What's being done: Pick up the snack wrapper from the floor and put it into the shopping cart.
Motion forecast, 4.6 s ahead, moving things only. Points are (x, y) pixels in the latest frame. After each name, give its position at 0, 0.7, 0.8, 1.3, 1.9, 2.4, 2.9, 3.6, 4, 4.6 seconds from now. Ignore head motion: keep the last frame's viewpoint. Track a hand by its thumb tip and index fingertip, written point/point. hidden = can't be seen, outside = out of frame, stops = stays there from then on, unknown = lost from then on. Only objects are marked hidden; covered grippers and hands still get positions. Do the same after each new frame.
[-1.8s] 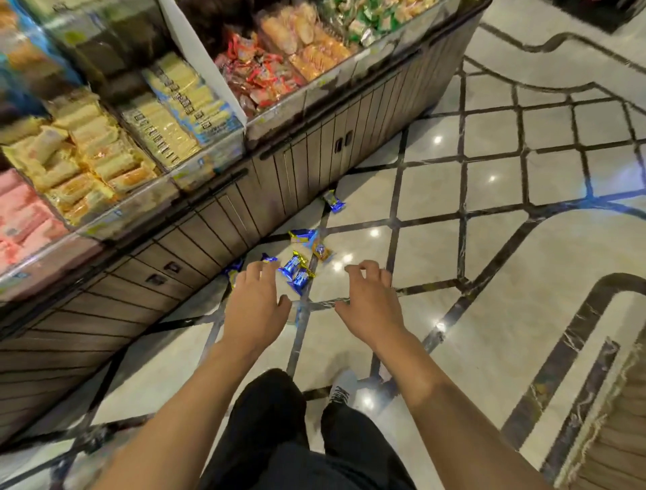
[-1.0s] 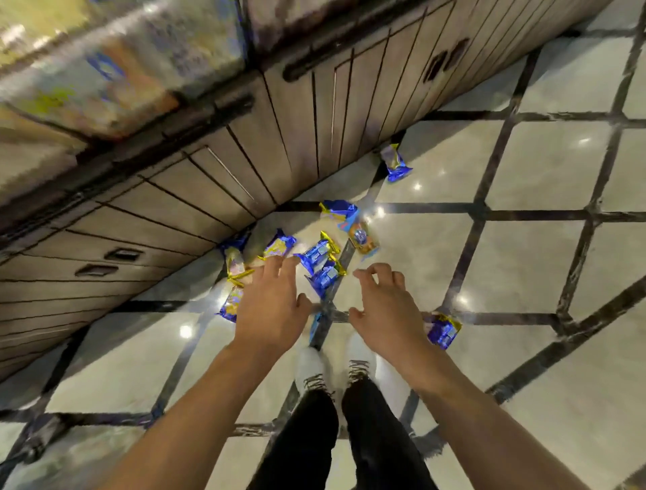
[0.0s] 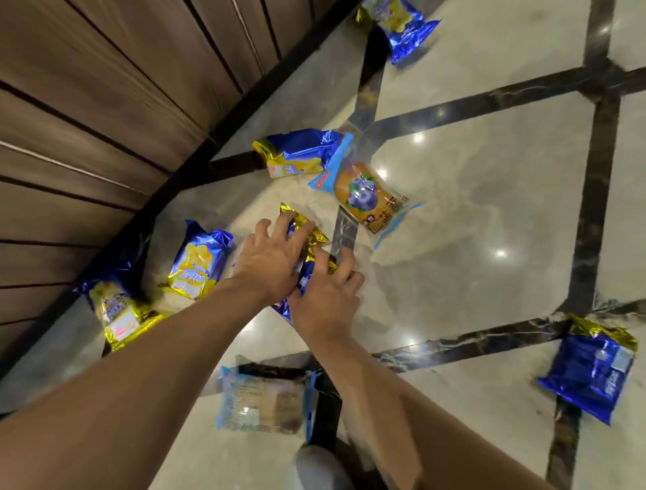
blue and gold snack packet: (296, 234) (278, 228) (266, 223) hidden hidden hidden hidden hidden hidden hidden
blue and gold snack packet: (306, 275) (321, 267) (321, 256) hidden hidden hidden hidden hidden hidden hidden
left hand: (299, 266)/(308, 218) (292, 240)/(284, 194) (281, 237)/(267, 180) unknown
right hand: (293, 287)/(318, 250) (326, 267)/(325, 225) (327, 256)/(322, 204) unknown

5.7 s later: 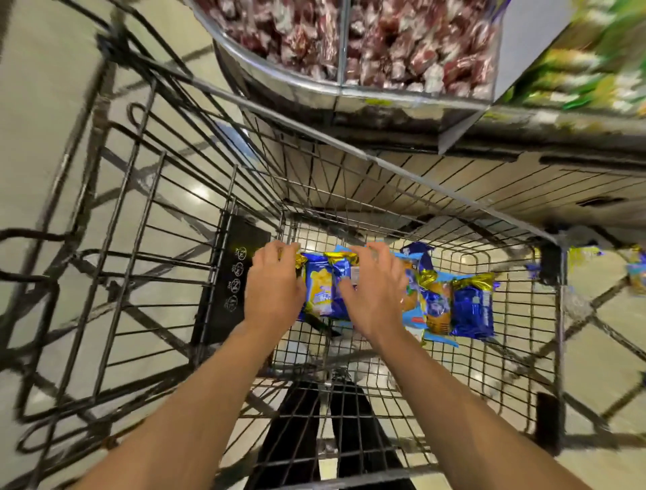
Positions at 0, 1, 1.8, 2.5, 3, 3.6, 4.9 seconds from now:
blue and gold snack packet: (300, 275) outside hidden hidden hidden hidden hidden
blue and gold snack packet: (341, 285) outside hidden hidden hidden hidden hidden
left hand: (298, 278)/(293, 244) outside outside outside outside outside outside
right hand: (345, 278)/(355, 248) outside outside outside outside outside outside

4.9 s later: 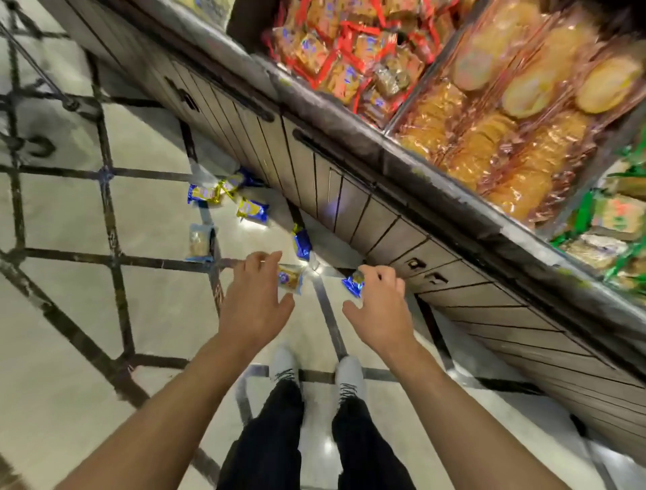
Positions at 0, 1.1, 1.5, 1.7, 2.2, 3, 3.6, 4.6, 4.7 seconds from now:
light-blue blueberry bread packet: (288, 278) (288, 278) (290, 280) (294, 283) (293, 277) outside outside outside outside
blue and gold snack packet: (354, 284) (354, 284) (360, 274) (357, 274) (321, 272) outside outside outside outside
left hand: (288, 293)/(275, 252) (290, 285)/(307, 268) (295, 290)/(308, 270) (304, 289)/(311, 266) (300, 278)/(294, 255) outside outside outside outside
right hand: (346, 294)/(361, 264) (340, 276)/(355, 265) (351, 281)/(361, 263) (352, 280)/(361, 265) (322, 275)/(320, 260) outside outside outside outside

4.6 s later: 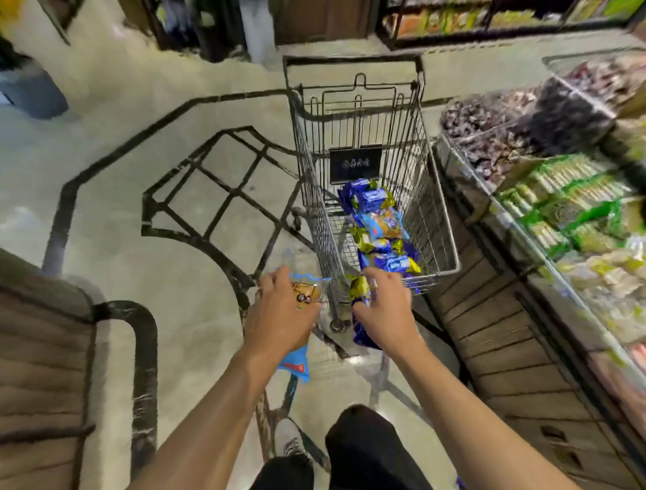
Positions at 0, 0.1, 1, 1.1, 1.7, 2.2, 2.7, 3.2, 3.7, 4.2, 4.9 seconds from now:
light-blue blueberry bread packet: (302, 318) (306, 283) (382, 192) (383, 197) (385, 226) (387, 232) (387, 232) hidden hidden hidden hidden
blue and gold snack packet: (361, 303) (362, 278) (401, 209) (401, 214) (391, 245) (390, 248) (390, 248) (390, 248) hidden hidden hidden
left hand: (318, 301)/(286, 264) (321, 264)/(297, 229) (396, 186)/(403, 172) (400, 189)/(403, 176) (397, 221)/(402, 205) (400, 209)/(410, 202) (441, 267)/(465, 265) outside outside outside outside
right hand: (357, 304)/(360, 272) (358, 279)/(364, 252) (401, 202)/(421, 197) (400, 205)/(420, 203) (390, 235)/(406, 240) (401, 218)/(420, 220) (442, 284)/(465, 293) outside outside outside outside

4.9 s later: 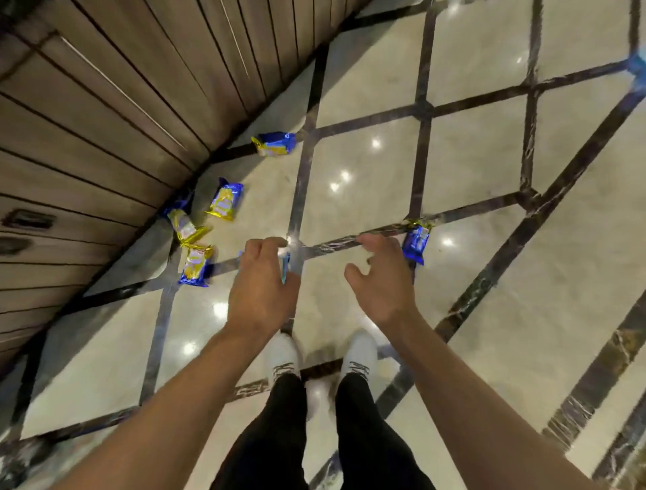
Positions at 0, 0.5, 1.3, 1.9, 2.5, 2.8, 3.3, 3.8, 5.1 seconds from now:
clear cake packet with light-blue ends: (278, 266) (278, 266) (309, 246) (396, 224) (393, 223) (385, 221) (140, 156) hidden hidden
blue and gold snack packet: (416, 241) (416, 241) (416, 241) (412, 239) (409, 236) (411, 244) (431, 240) hidden hidden
left hand: (291, 268)/(283, 244) (279, 270)/(278, 250) (316, 255)/(317, 227) (408, 231)/(406, 205) (402, 226)/(393, 203) (396, 224)/(384, 194) unknown
right hand: (348, 266)/(355, 237) (299, 264)/(299, 246) (336, 256)/(338, 237) (412, 242)/(428, 228) (407, 242)/(421, 224) (411, 251)/(426, 227) unknown

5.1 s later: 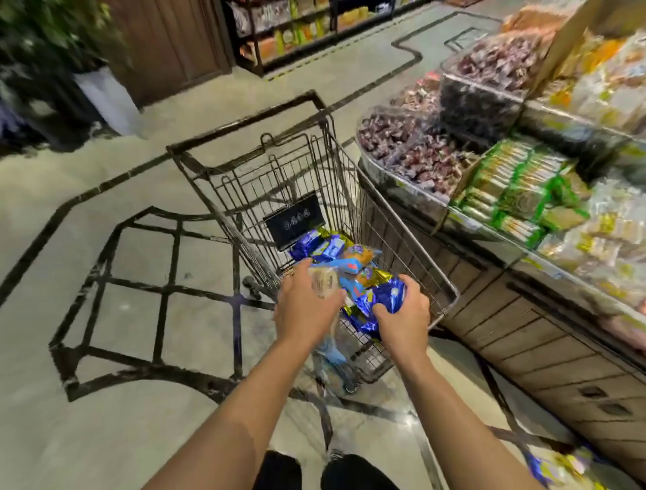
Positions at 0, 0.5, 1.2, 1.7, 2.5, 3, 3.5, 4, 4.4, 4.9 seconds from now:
clear cake packet with light-blue ends: (325, 293) (374, 267) (378, 288) (372, 283) (372, 283) (372, 283) hidden hidden hidden hidden
blue and gold snack packet: (388, 299) (403, 289) (393, 304) (395, 305) (395, 305) (395, 305) hidden hidden hidden hidden
left hand: (343, 287)/(310, 257) (388, 260)/(371, 237) (385, 287)/(383, 263) (373, 283)/(381, 268) (502, 396)/(553, 377) outside outside outside outside outside
right hand: (376, 307)/(400, 277) (391, 291)/(413, 278) (385, 300)/(411, 292) (384, 292)/(409, 289) outside/(635, 482) outside outside outside outside outside

